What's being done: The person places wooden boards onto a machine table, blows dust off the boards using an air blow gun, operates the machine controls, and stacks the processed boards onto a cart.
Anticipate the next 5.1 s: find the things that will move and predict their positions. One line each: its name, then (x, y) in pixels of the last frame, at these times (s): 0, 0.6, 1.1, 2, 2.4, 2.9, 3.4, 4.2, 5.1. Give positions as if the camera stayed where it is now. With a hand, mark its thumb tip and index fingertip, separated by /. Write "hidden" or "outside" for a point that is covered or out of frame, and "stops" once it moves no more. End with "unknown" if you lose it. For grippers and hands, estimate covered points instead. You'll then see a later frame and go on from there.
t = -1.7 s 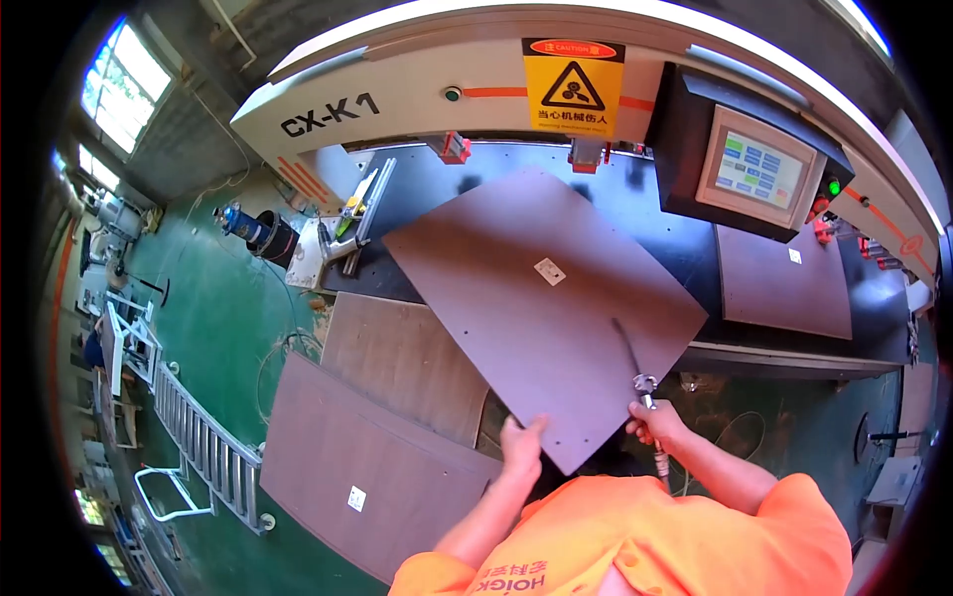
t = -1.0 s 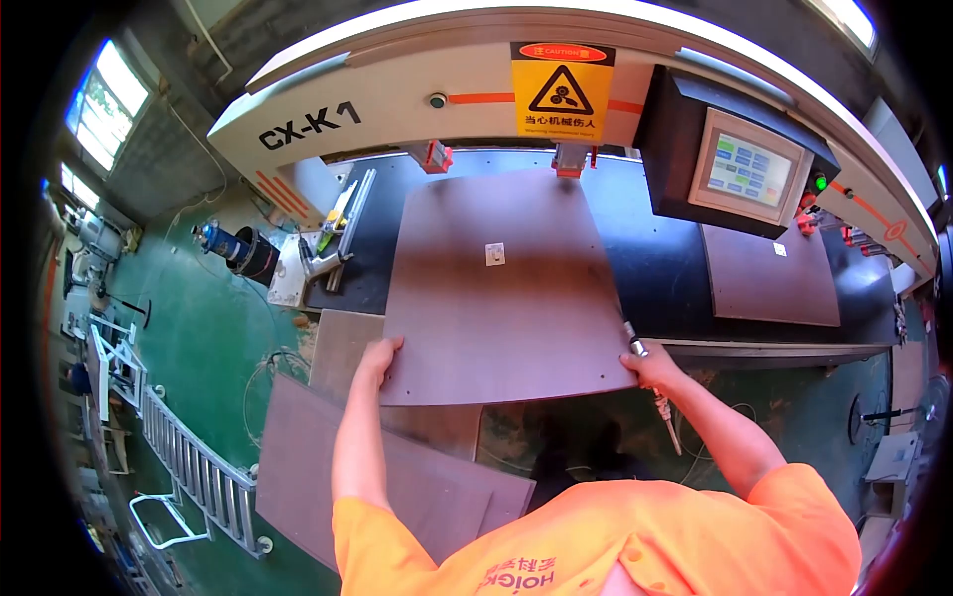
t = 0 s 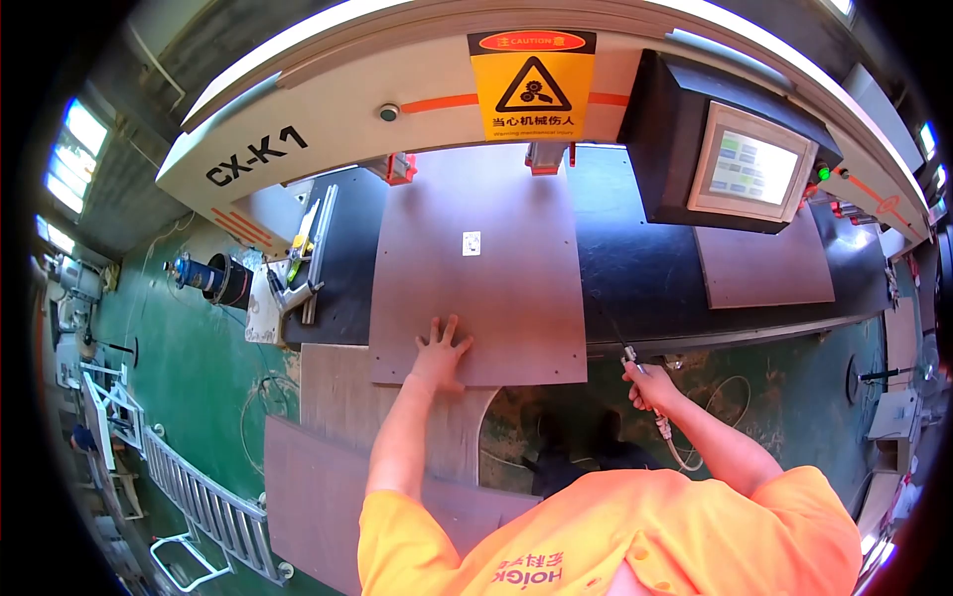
air blow gun: (633, 364) (700, 363) (763, 411) (813, 416) (804, 406) (804, 402) (797, 400) (805, 402) (794, 385)
left hand: (459, 388)/(470, 339) (490, 388)/(500, 332) (501, 389)/(506, 337) (637, 486)/(618, 469) (656, 483)/(636, 466) (635, 484)/(616, 467) (631, 480)/(614, 465) (656, 471)/(638, 455) (647, 431)/(632, 416)
right hand: (629, 363)/(627, 381) (701, 366)/(691, 383) (759, 414)/(746, 425) (815, 412)/(801, 420) (805, 406)/(793, 416) (804, 404)/(793, 414) (797, 404)/(786, 415) (805, 404)/(794, 414) (794, 389)/(783, 400)

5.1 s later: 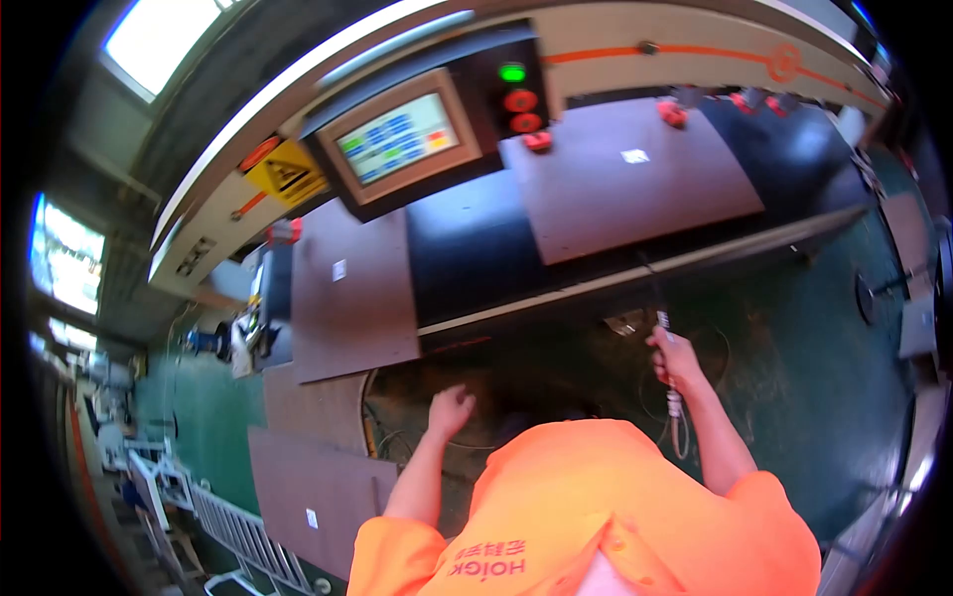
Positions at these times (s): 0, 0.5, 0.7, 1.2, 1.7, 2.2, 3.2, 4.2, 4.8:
air blow gun: (661, 325) (602, 313) (590, 306) (595, 318) (652, 365) (726, 334) (802, 480) outside hidden
brown board with white label and green sticker: (634, 176) (634, 176) (634, 176) (634, 176) (632, 174) (683, 231) (798, 384) hidden hidden
left hand: (469, 396)/(460, 384) (260, 227)/(247, 223) (259, 223)/(249, 220) (271, 224)/(257, 218) (566, 265)/(558, 243) (620, 320)/(623, 291) (807, 356)/(796, 361) unknown
right hand: (659, 330)/(651, 347) (597, 314)/(588, 329) (583, 310)/(574, 324) (587, 319)/(579, 335) (647, 368)/(649, 386) (714, 337)/(717, 338) (798, 486)/(789, 490) outside unknown

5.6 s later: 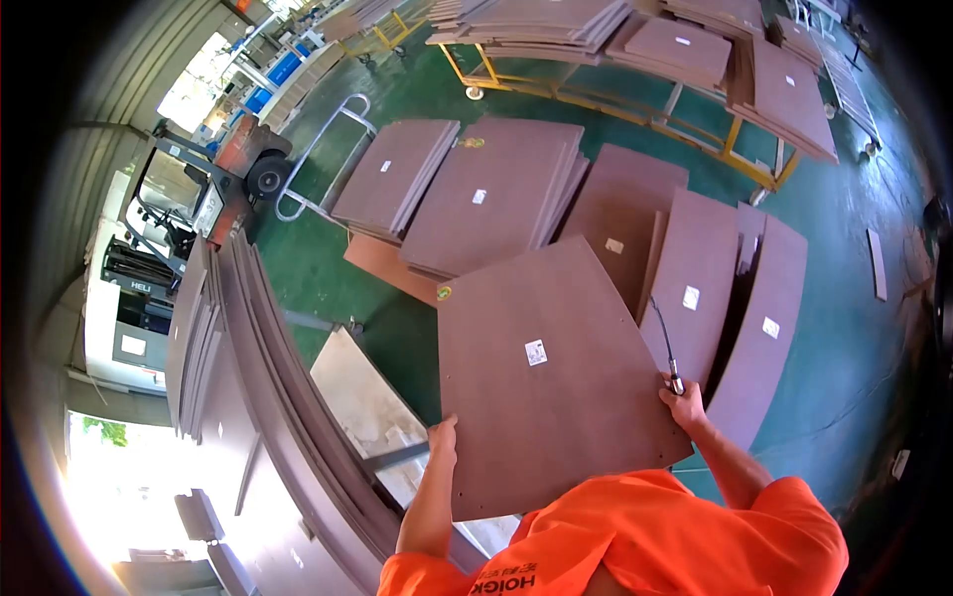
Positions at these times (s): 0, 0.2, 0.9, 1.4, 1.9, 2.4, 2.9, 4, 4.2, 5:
air blow gun: (675, 380) (634, 347) (537, 237) (537, 310) (618, 445) (778, 560) hidden hidden hidden hidden
brown board with white label and green sticker: (543, 372) (528, 340) (489, 227) (499, 200) (499, 200) (499, 200) hidden hidden hidden hidden
left hand: (453, 414)/(455, 420) (431, 359)/(435, 368) (378, 249)/(385, 248) (443, 355)/(437, 353) (489, 370)/(483, 358) (704, 463)/(702, 444) (851, 464)/(849, 450) unknown
right hand: (662, 393)/(665, 380) (621, 357)/(626, 347) (523, 245)/(533, 241) (530, 314)/(530, 330) (607, 451)/(602, 463) (776, 562)/(764, 559) unknown

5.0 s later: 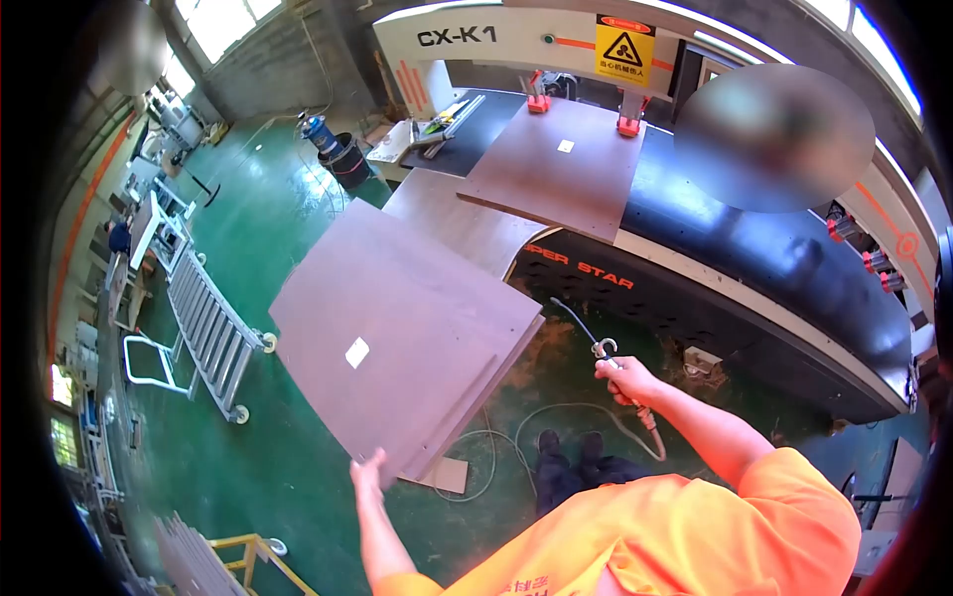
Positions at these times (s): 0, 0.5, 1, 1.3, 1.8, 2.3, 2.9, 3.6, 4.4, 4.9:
air blow gun: (605, 353) (699, 344) (827, 367) (862, 367) (868, 355) (860, 338) (865, 252) (853, 291) (743, 263) (682, 174)
brown board with white label: (558, 164) (558, 164) (558, 164) (558, 164) (558, 164) (558, 164) (558, 164) (558, 164) (569, 162) (601, 219)
brown board with white label: (380, 350) (433, 432) (656, 325) (765, 286) (792, 259) (795, 247) (796, 240) stops
left hand: (383, 452)/(373, 447) (400, 511)/(406, 490) (661, 413)/(641, 380) (767, 312)/(761, 300) (795, 301)/(791, 305) (801, 280)/(802, 259) (803, 267)/(803, 249) (798, 274)/(798, 255) (603, 231)/(582, 232) (628, 356)/(596, 364)
right hand: (599, 365)/(602, 380) (696, 346)/(692, 362) (825, 368)/(818, 379) (860, 369)/(852, 376) (868, 355)/(859, 361) (859, 339)/(852, 344) (866, 254)/(859, 261) (852, 293)/(846, 302) (744, 262)/(751, 274) (680, 173)/(681, 191)

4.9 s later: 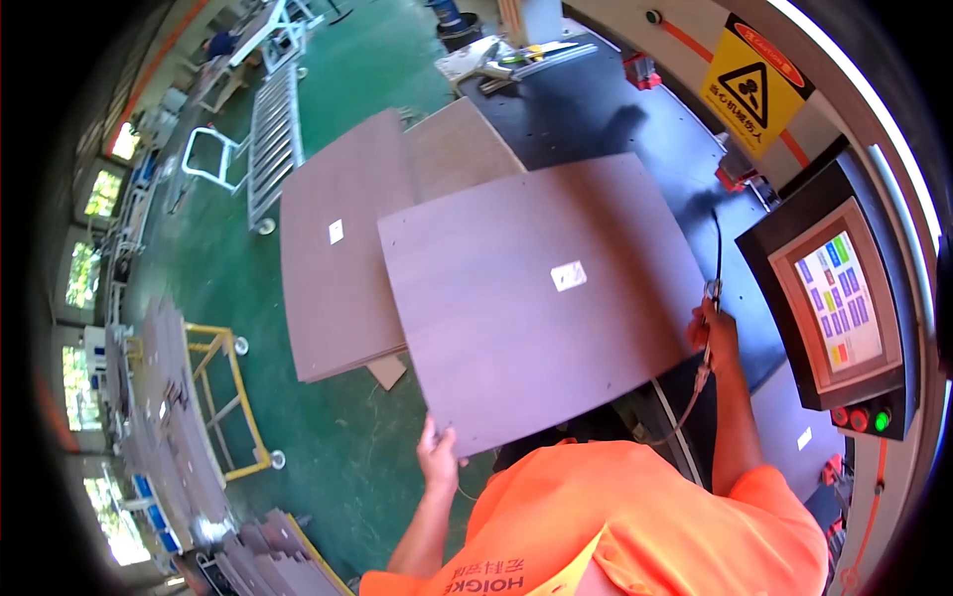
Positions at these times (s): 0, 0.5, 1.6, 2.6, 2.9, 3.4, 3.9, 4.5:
air blow gun: (713, 298) (635, 301) (280, 590) (298, 589) outside outside outside outside
brown board with white label: (543, 291) (445, 427) outside outside outside outside outside outside
left hand: (452, 431)/(432, 411) (377, 541)/(352, 520) outside outside outside outside outside outside
right hand: (709, 297)/(697, 313) (630, 295)/(624, 319) (287, 595)/(296, 592) (293, 588)/(303, 591) outside outside outside outside

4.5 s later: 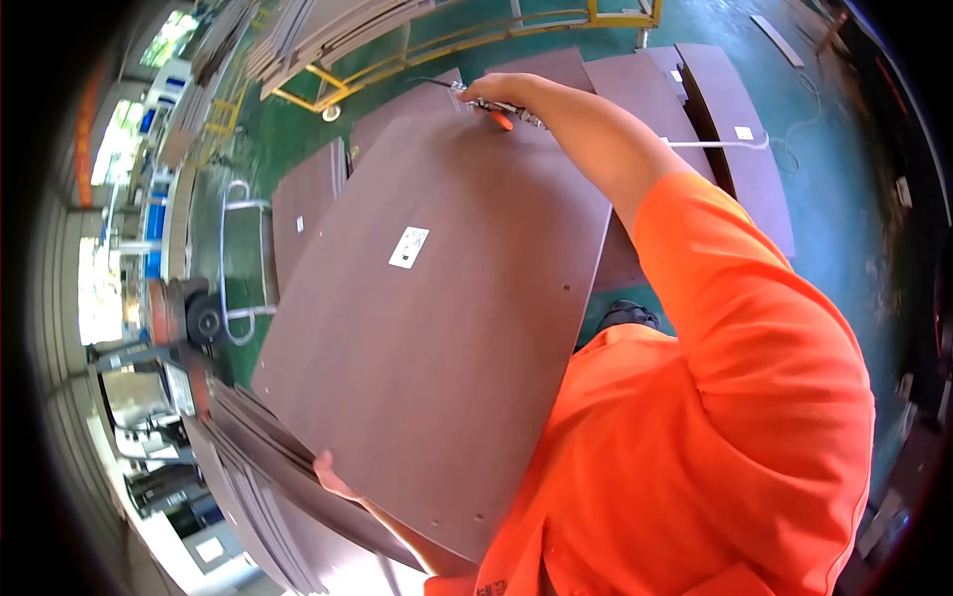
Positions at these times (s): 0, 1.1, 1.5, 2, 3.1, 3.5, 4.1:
air blow gun: (476, 98) (426, 295) (415, 301) (542, 326) (904, 398) (918, 312) hidden
brown board with white label: (432, 305) (241, 251) (265, 234) (363, 200) (363, 200) hidden hidden
left hand: (322, 440)/(327, 404) (224, 294)/(229, 288) (255, 284)/(263, 279) (429, 344)/(428, 343) (789, 241)/(779, 232) (831, 213)/(819, 203) (845, 96)/(840, 95)
right hand: (456, 98)/(480, 111) (421, 308)/(434, 304) (406, 313)/(425, 320) (535, 338)/(551, 348) (904, 394)/(898, 394) (918, 309)/(914, 318) unknown

